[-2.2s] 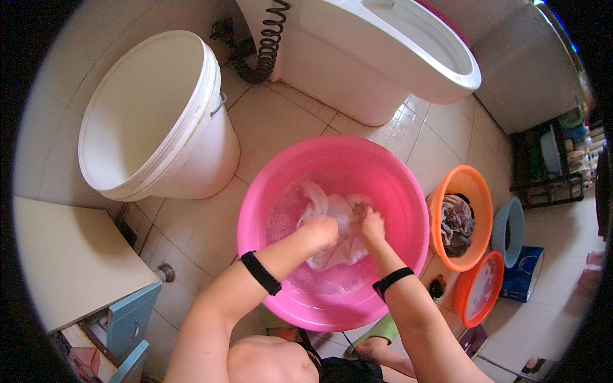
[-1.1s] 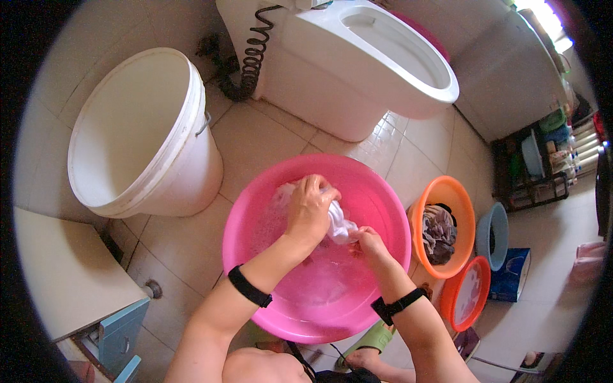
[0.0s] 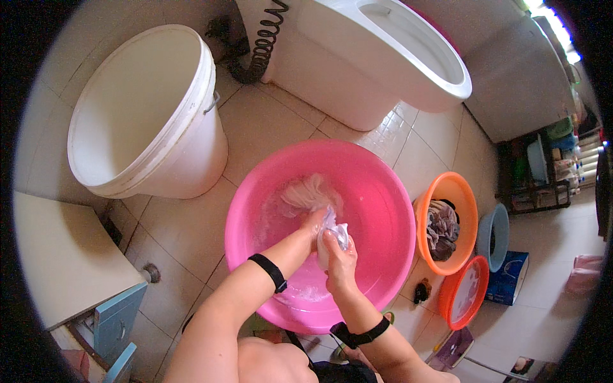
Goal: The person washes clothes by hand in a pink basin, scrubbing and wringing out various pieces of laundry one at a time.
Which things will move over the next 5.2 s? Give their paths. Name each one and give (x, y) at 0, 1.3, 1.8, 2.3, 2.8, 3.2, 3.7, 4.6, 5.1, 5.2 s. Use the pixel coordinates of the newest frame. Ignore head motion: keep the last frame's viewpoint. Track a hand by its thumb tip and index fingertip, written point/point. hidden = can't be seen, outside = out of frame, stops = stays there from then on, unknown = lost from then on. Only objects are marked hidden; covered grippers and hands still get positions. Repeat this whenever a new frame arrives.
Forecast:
wet white garment: (321, 213) (335, 226) (326, 236) (316, 242) (337, 234) (336, 214) (333, 205) (323, 253) (322, 262) (323, 260)
left hand: (323, 203)/(336, 212) (329, 207)/(341, 212) (319, 208)/(308, 193) (313, 203)/(317, 206) (333, 201)/(339, 204) (338, 215)/(345, 221) (339, 232)/(350, 233) (321, 211)/(319, 210) stops
right hand: (328, 233)/(333, 230) (340, 218)/(336, 217) (336, 218)/(356, 196) (317, 214)/(319, 214) (353, 199)/(358, 197) (332, 234)/(320, 240) (348, 210)/(350, 213) (329, 235)/(341, 213) (331, 231)/(333, 224) (343, 225)/(348, 222)

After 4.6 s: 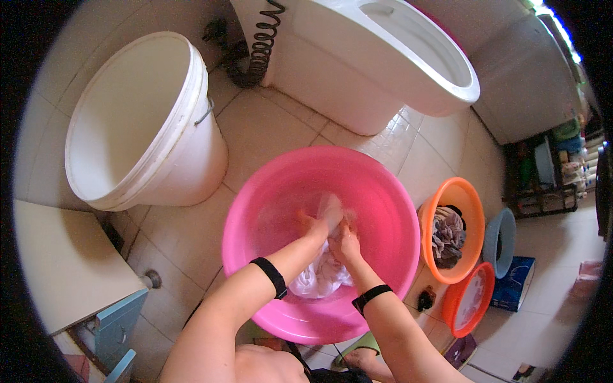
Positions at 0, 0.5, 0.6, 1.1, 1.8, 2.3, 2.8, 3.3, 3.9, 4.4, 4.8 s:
wet white garment: (325, 259) (323, 268) (324, 266) (316, 269) (329, 244) (335, 239) (338, 221) (336, 228) (343, 221) (336, 201) (327, 219)
left hand: (323, 216)/(321, 214) (323, 219)/(321, 213) (323, 217)/(323, 212) (328, 208)/(340, 216) (315, 209)/(303, 200) (343, 221)/(329, 216) (341, 278)/(327, 235) (317, 271)/(316, 263) (318, 227)/(345, 220) (316, 208)/(303, 175) (312, 214)/(303, 196)
right hand: (331, 241)/(343, 217) (332, 237)/(334, 230) (345, 230)/(350, 227) (328, 224)/(328, 230) (363, 226)/(364, 223) (349, 237)/(351, 234) (350, 242)/(351, 221) (343, 266)/(338, 242) (362, 210)/(369, 196) (359, 210)/(366, 195) (315, 252)/(324, 222)

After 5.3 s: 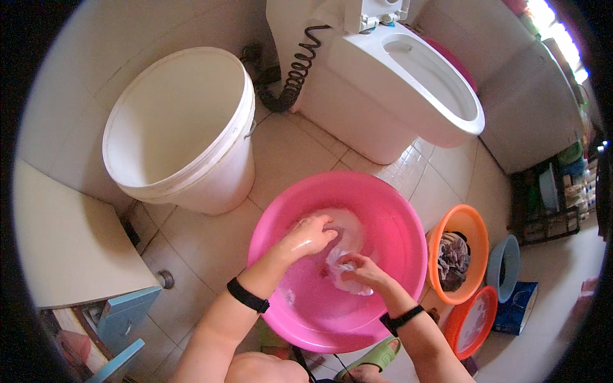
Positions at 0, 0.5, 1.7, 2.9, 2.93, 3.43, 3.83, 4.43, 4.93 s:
wet white garment: (347, 244) (400, 262) (343, 239) (349, 261) (347, 261) (339, 283) (348, 262) (361, 255) (352, 243)
left hand: (334, 233)/(331, 219) (357, 253)/(356, 236) (347, 234)/(349, 246) (345, 235)/(352, 233) (344, 235)/(351, 235) (344, 232)/(353, 237) (337, 227)/(341, 229) (344, 236)/(352, 241) (328, 220)/(330, 212)
right hand: (343, 275)/(340, 262) (457, 267)/(442, 234) (340, 256)/(343, 253) (349, 257)/(365, 239) (345, 257)/(359, 240) (347, 233)/(350, 233) (355, 253)/(372, 236) (375, 244)/(357, 247) (367, 251)/(380, 240)

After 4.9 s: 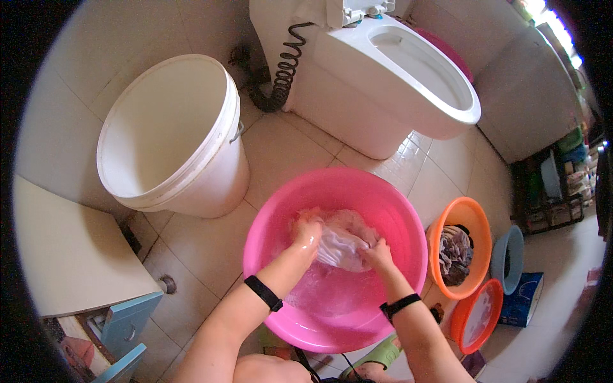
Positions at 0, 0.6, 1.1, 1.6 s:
wet white garment: (343, 239) (325, 231) (337, 236) (332, 237)
left hand: (316, 217)/(318, 209) (330, 227)/(337, 235) (339, 234)/(341, 223) (325, 238)/(319, 232)
right hand: (359, 247)/(372, 234) (316, 255)/(319, 245) (351, 228)/(358, 226) (336, 263)/(339, 252)

